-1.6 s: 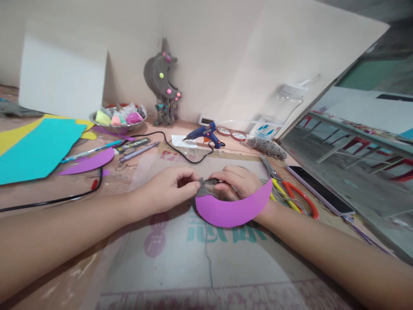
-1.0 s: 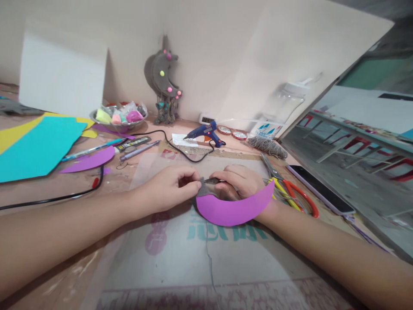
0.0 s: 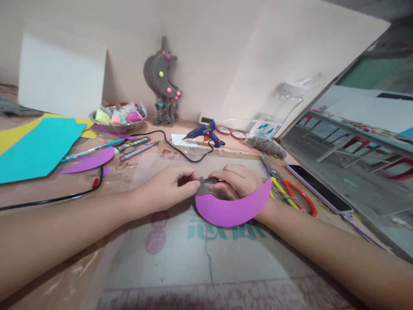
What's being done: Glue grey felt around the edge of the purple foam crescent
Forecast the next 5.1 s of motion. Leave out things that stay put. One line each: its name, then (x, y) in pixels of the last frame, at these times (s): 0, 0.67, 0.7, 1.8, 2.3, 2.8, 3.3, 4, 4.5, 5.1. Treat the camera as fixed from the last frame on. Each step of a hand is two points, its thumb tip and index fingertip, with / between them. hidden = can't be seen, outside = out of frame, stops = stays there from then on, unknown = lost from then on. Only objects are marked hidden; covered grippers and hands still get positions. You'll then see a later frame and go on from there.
purple foam crescent with grey-wrapped tip: (233, 213) (233, 212) (233, 212) (233, 212) (234, 204) (237, 186) (233, 182) (237, 187) (232, 182) (231, 183)
small metal thread snips: (212, 180) (211, 181) (211, 181) (215, 176) (223, 165) (219, 164) (225, 164) stops
left hand: (198, 185)/(195, 192) (199, 185)/(194, 192) (198, 185)/(194, 192) (198, 184)/(195, 191) (199, 180)/(195, 190) (196, 169)/(194, 178) (194, 168)/(190, 179) (197, 172)/(196, 182) stops
right hand: (215, 184)/(211, 178) (214, 184)/(209, 178) (214, 184)/(209, 178) (217, 182)/(211, 175) (218, 170)/(215, 158) (230, 161)/(211, 162) (232, 180)/(220, 171) (284, 152)/(253, 156) (243, 188)/(237, 192) (289, 171)/(259, 162)

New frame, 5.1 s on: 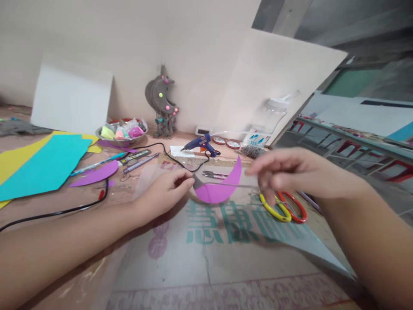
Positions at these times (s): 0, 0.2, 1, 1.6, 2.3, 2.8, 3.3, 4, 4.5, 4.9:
purple foam crescent with grey-wrapped tip: (223, 190) (223, 182) (216, 180) (216, 164) (209, 185) (209, 201) (210, 205) (206, 204) (206, 211) (206, 210)
blue hot glue gun: (201, 142) (201, 142) (201, 142) (201, 142) (201, 142) (201, 142) (200, 142) (242, 159) (231, 184) (231, 184)
grey yarn strand: (237, 186) (238, 196) (218, 208) (202, 198) (196, 191) (228, 225) (229, 225) (223, 224) stops
left hand: (192, 182)/(191, 190) (190, 176)/(191, 181) (192, 174)/(195, 176) (189, 169)/(189, 175) (188, 172)/(190, 173) (192, 176)/(194, 174) (193, 172)/(189, 181) (191, 172)/(186, 182) stops
right hand: (265, 179)/(243, 172) (264, 179)/(244, 174) (226, 176)/(221, 175) (202, 212)/(204, 214) (235, 186)/(232, 193) (222, 161)/(222, 149) (201, 151)/(204, 149) (235, 167)/(232, 169) (226, 193)/(226, 196) (227, 193)/(227, 196)

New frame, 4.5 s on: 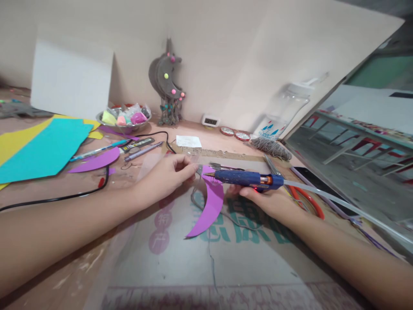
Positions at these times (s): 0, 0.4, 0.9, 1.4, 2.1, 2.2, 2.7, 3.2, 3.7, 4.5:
blue hot glue gun: (245, 178) (245, 179) (244, 179) (244, 180) (244, 178) (245, 178) (245, 177) (246, 176) (246, 176) (249, 169)
grey yarn strand: (232, 220) (233, 222) (233, 223) (233, 222) (235, 221) (235, 221) (236, 223) (237, 225) (237, 226) (240, 228)
right hand: (236, 188)/(235, 191) (236, 188)/(236, 191) (236, 188)/(235, 188) (235, 188)/(237, 193) (235, 186)/(233, 186) (235, 185)/(233, 186) (236, 185)/(233, 184) (236, 183)/(236, 185) (237, 182)/(233, 182) (240, 176)/(243, 191)

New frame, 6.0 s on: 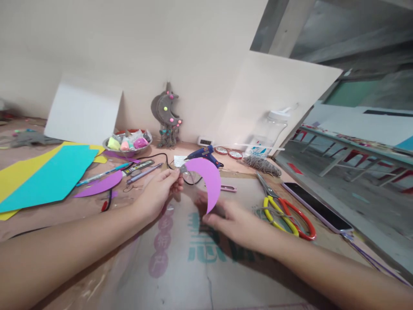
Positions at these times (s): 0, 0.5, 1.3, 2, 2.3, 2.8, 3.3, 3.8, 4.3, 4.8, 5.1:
purple foam crescent with grey-wrapped tip: (210, 175) (212, 207) (215, 232) (198, 237) (201, 242) (197, 246) (198, 250) (200, 255) (201, 255) (205, 240) (207, 232)
grey yarn strand: (218, 228) (205, 213) (208, 205) (203, 205) (207, 202) (206, 202) (207, 204) (207, 203) (208, 205) (214, 192) hidden
left hand: (183, 170)/(182, 181) (192, 182)/(185, 195) (196, 188)/(190, 201) (198, 194)/(191, 208) (201, 199)/(192, 212) (200, 200)/(191, 211) (202, 205)/(190, 214) (204, 207)/(192, 217) (204, 207)/(192, 218) (200, 196)/(194, 210) (199, 193)/(194, 206)
right hand: (203, 217)/(191, 202) (229, 253)/(197, 243) (211, 201)/(208, 204) (211, 202)/(210, 205) (214, 196)/(213, 198) (212, 199)/(212, 201) (211, 197)/(211, 200) (210, 196)/(209, 199) (209, 197)/(207, 199) (224, 183)/(220, 177) (211, 200)/(217, 212)

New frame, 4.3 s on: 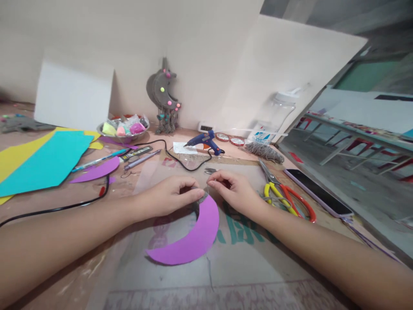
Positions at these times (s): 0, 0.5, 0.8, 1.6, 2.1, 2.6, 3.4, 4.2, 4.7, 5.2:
purple foam crescent with grey-wrapped tip: (201, 238) (204, 224) (207, 216) (211, 212) (211, 214) (209, 213) (208, 215) (207, 220) (206, 220) (207, 232)
grey yarn strand: (208, 190) (215, 177) hidden hidden hidden hidden hidden hidden hidden (208, 187)
left hand: (204, 192)/(192, 203) (200, 181)/(193, 195) (199, 178)/(193, 191) (197, 177)/(197, 181) (197, 180)/(195, 187) (197, 178)/(194, 186) (197, 175)/(191, 187) (199, 180)/(195, 193) (199, 182)/(194, 194) (201, 189)/(191, 200)
right hand: (210, 182)/(207, 185) (225, 168)/(221, 162) (211, 185)/(217, 197) (210, 178)/(218, 193) (210, 180)/(218, 193) (209, 181)/(218, 194) (218, 171)/(212, 168) (217, 171)/(209, 176) (210, 181)/(203, 178) (210, 180)/(214, 190)

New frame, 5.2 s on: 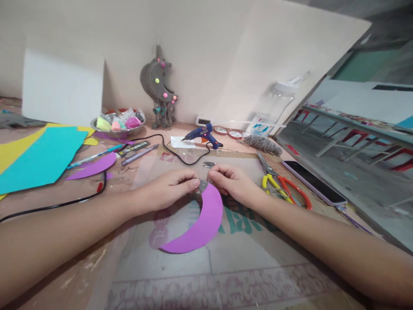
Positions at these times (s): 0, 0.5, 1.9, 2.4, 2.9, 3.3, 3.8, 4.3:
purple foam crescent with grey-wrapped tip: (207, 224) (209, 221) (207, 229) (207, 227) (208, 228) (209, 223) (207, 215) (208, 216)
small metal thread snips: (210, 164) (210, 164) (210, 164) (216, 165) (237, 141) (233, 143) (209, 175) (209, 176)
grey yarn strand: (207, 180) (215, 169) hidden (210, 177) (225, 173) (224, 169) hidden hidden
left hand: (200, 182)/(191, 193) (200, 180)/(192, 191) (201, 186)/(193, 196) (201, 184)/(191, 195) (201, 184)/(190, 195) (200, 180)/(191, 192) (197, 173)/(192, 186) (197, 173)/(191, 186)
right hand: (209, 173)/(213, 183) (223, 159)/(217, 160) (212, 176)/(207, 176) (220, 168)/(215, 166) (238, 147)/(237, 146) (235, 151)/(227, 143) (216, 179)/(208, 166) (216, 180)/(207, 169)

